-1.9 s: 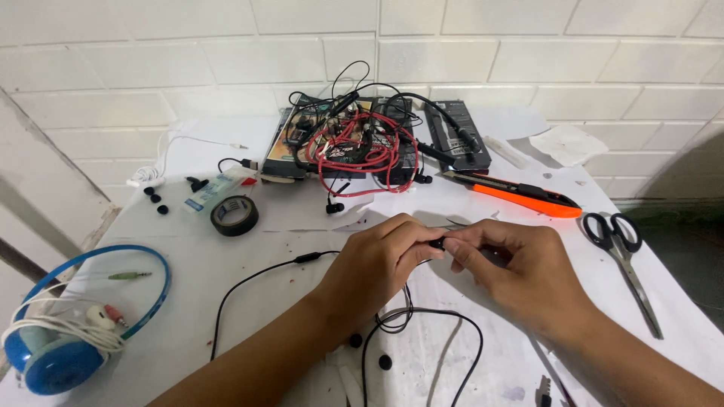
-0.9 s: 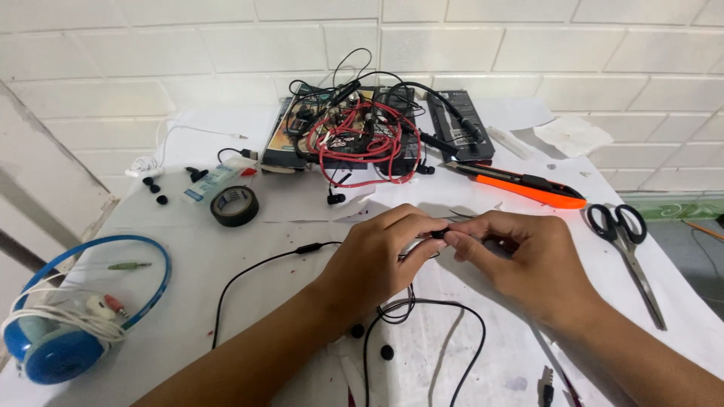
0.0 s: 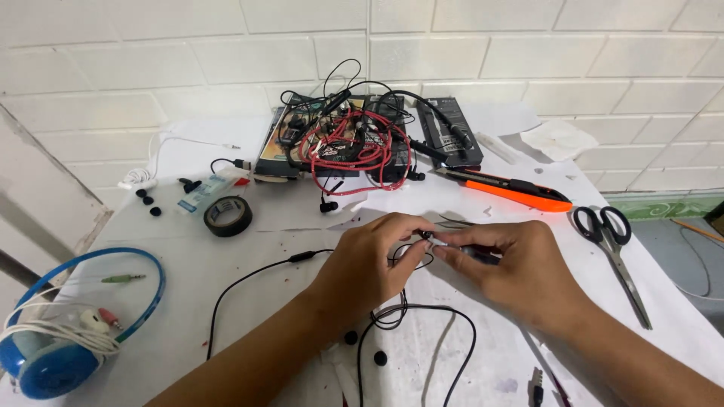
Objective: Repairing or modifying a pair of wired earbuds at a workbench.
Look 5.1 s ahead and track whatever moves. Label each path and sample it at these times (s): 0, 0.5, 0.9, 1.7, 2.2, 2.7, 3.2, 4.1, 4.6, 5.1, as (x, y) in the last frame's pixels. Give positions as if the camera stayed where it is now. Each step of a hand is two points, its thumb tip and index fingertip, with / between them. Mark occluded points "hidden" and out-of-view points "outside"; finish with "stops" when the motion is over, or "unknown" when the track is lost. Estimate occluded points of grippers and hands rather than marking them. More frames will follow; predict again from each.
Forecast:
left hand: (421, 250)/(430, 231) (424, 253)/(428, 231) (426, 253)/(426, 234) (421, 249)/(423, 225) (425, 247)/(426, 225) (424, 251)/(439, 229) (424, 240)/(426, 227) (429, 246)/(439, 251) (397, 229)/(417, 220) (404, 249)/(419, 255)
right hand: (444, 258)/(439, 245) (443, 257)/(437, 245) (443, 262)/(448, 262) (442, 261)/(447, 261) (446, 247)/(453, 250) (443, 252)/(449, 256) (482, 211)/(488, 205) (453, 245)/(441, 231) (438, 254)/(433, 251) (433, 263)/(424, 236)

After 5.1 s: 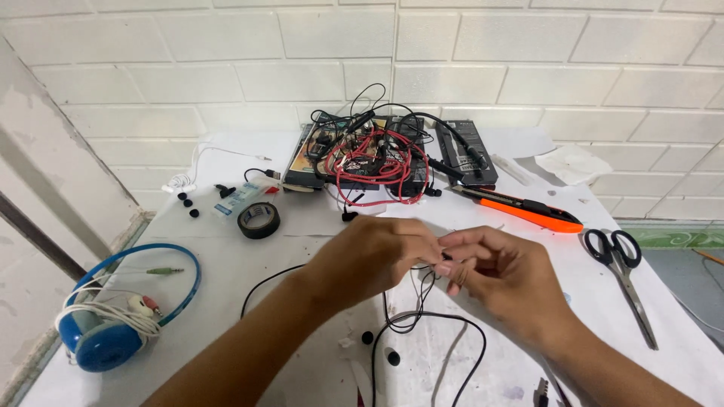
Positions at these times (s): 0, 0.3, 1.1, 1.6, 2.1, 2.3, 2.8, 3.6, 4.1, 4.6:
black silicone ear tip: (394, 357) (394, 357) (389, 250) (417, 240) (416, 238) (416, 239) (420, 241) (423, 240) stops
left hand: (421, 259)/(436, 265) (388, 315)/(398, 311) (380, 251)/(380, 247) (406, 242)/(410, 238) (404, 249)/(413, 234) (404, 251)/(413, 234) (409, 250)/(417, 236) (414, 253)/(411, 227) (411, 254)/(413, 241) (417, 254)/(418, 246)
right hand: (448, 274)/(440, 248) (434, 278)/(429, 266) (419, 268)/(412, 247) (427, 252)/(434, 229) (433, 257)/(431, 236) (432, 261)/(436, 247) stops

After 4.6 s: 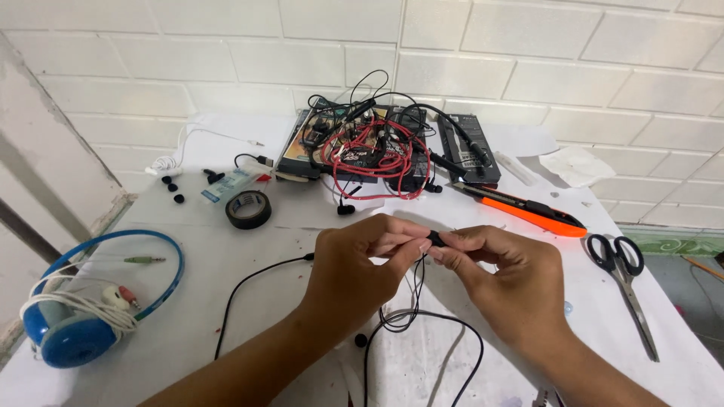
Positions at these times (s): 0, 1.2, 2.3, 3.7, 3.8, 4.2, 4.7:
left hand: (419, 249)/(421, 240) (419, 248)/(428, 218) (423, 248)/(429, 226) (409, 246)/(430, 233) (408, 246)/(429, 234) (416, 246)/(428, 231) (411, 241)/(419, 232)

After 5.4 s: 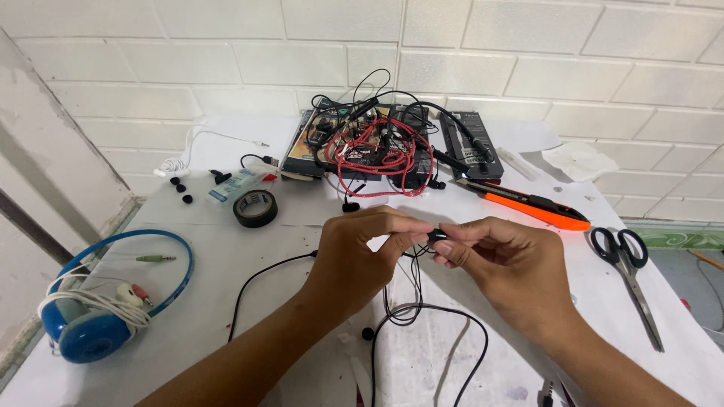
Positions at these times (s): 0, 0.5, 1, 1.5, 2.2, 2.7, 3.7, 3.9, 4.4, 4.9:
black wired earbuds: (417, 283) (413, 288) (412, 290) (419, 294) (415, 299) (423, 296) (422, 293) (423, 294) (415, 295) (421, 292)
black silicone ear tip: (432, 235) (429, 246) (427, 272) hidden hidden hidden hidden hidden hidden hidden
black silicone ear tip: (368, 333) (368, 333) (368, 333) (368, 333) hidden hidden (415, 254) stops
left hand: (417, 239)/(426, 230) (420, 254)/(421, 241) (400, 253)/(415, 243) (418, 246)/(434, 236) (358, 339)/(371, 319) (389, 292)/(390, 281) (423, 279)/(412, 252) (425, 282)/(414, 258) (419, 269)/(410, 258) (422, 271)/(409, 260)
right hand: (445, 251)/(442, 237) (443, 260)/(434, 247) (451, 281)/(439, 268) (446, 241)/(435, 216) (430, 274)/(420, 261) (435, 263)/(426, 264) (431, 265)/(424, 263) (433, 265)/(422, 255) (440, 262)/(429, 238) (439, 259)/(430, 236)

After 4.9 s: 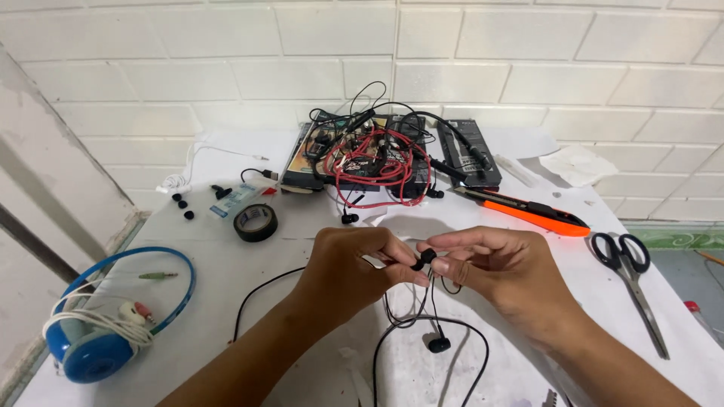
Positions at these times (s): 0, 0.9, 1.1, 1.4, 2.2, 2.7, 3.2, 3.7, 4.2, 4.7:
black silicone ear tip: (417, 265) (428, 260) (424, 258) (424, 262) (423, 259) (425, 263) (428, 263) (428, 264) (431, 254) (432, 247)
left hand: (423, 282)/(410, 271) (412, 264)/(420, 256) (415, 264)/(421, 248) (418, 268)/(423, 249) (417, 267)/(420, 252) (420, 271)/(424, 253) (424, 273)/(425, 255) (425, 273)/(428, 256) (424, 267)/(429, 249) (419, 259)/(424, 246)
right hand: (441, 269)/(431, 246) (446, 267)/(440, 248) (444, 267)/(437, 246) (443, 269)/(436, 249) (443, 268)/(438, 249) (446, 269)/(441, 254) (446, 271)/(439, 254) (447, 272)/(440, 255) (450, 265)/(443, 234) (451, 261)/(444, 233)

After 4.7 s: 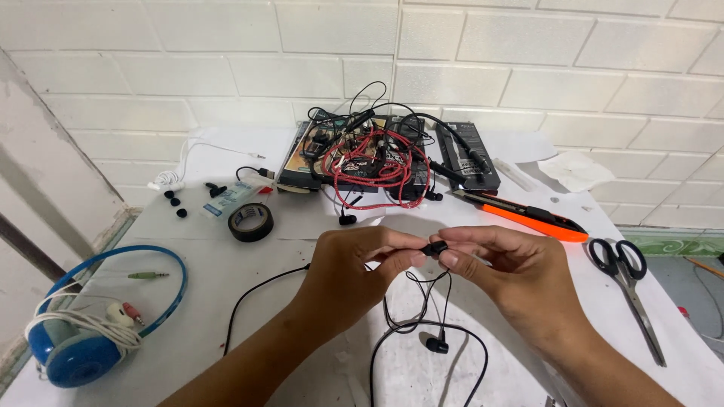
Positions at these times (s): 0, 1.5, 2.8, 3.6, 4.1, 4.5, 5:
black silicone ear tip: (429, 250) (421, 268) (421, 271) (428, 244) (429, 246) stops
left hand: (416, 262)/(421, 248) (417, 279)/(416, 262) (418, 276)/(416, 266) (425, 266)/(427, 240) (420, 265)/(428, 246) (423, 268)/(431, 247) (423, 262)/(428, 244)
right hand: (448, 264)/(441, 236) (439, 274)/(431, 256) (436, 280)/(430, 263) (446, 261)/(441, 242) (451, 260)/(439, 242) (439, 268)/(434, 255) (439, 267)/(432, 254)

